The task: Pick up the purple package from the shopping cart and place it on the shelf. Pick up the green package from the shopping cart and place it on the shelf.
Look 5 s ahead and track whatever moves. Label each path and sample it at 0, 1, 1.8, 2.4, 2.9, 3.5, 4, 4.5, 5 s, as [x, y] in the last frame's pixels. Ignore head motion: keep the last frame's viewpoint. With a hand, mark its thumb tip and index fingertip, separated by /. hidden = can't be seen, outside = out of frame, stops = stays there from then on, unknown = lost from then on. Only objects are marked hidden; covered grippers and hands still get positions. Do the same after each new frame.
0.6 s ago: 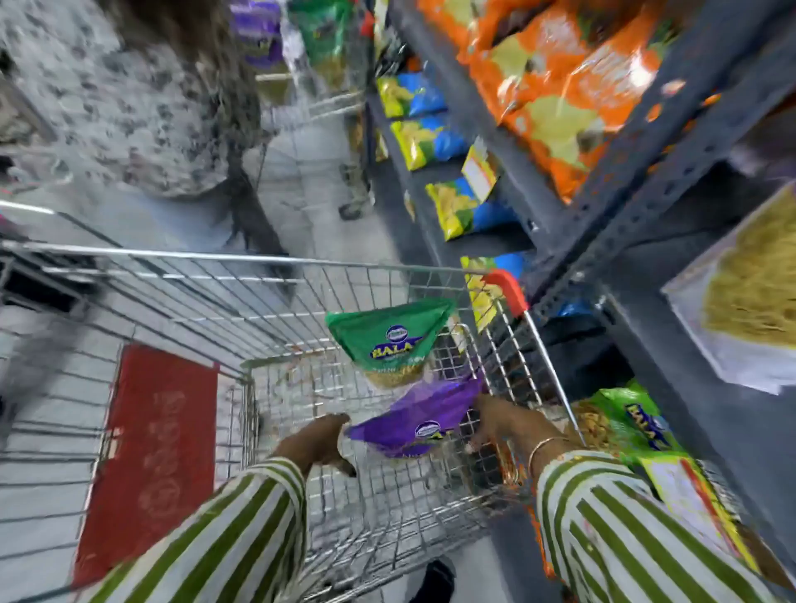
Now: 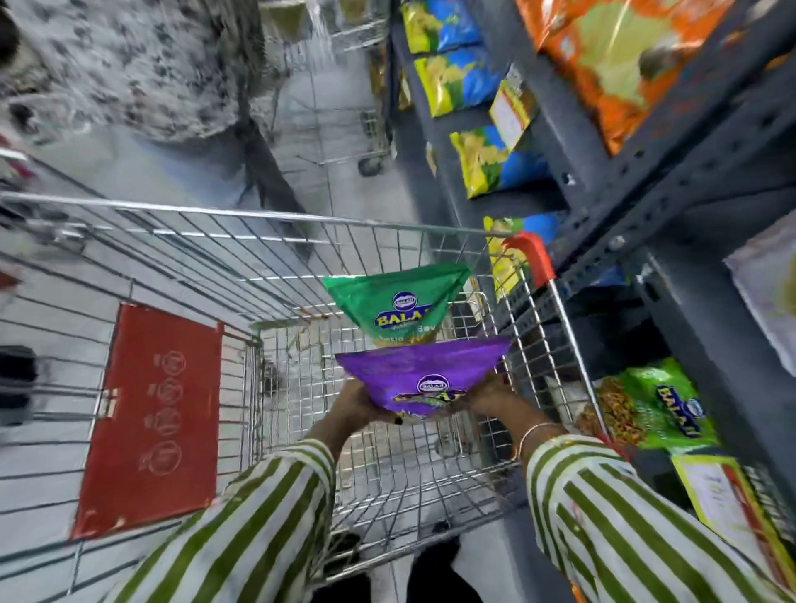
green Balaji Ratlami Sev pouch: [400, 310] [400, 310] [400, 310] [400, 321] [401, 315] [421, 296] outside hidden hidden
right hand: [446, 407]/[455, 371] outside outside [550, 385]/[579, 394] [436, 350]/[452, 311] [436, 345]/[458, 318] [729, 427]/outside unknown

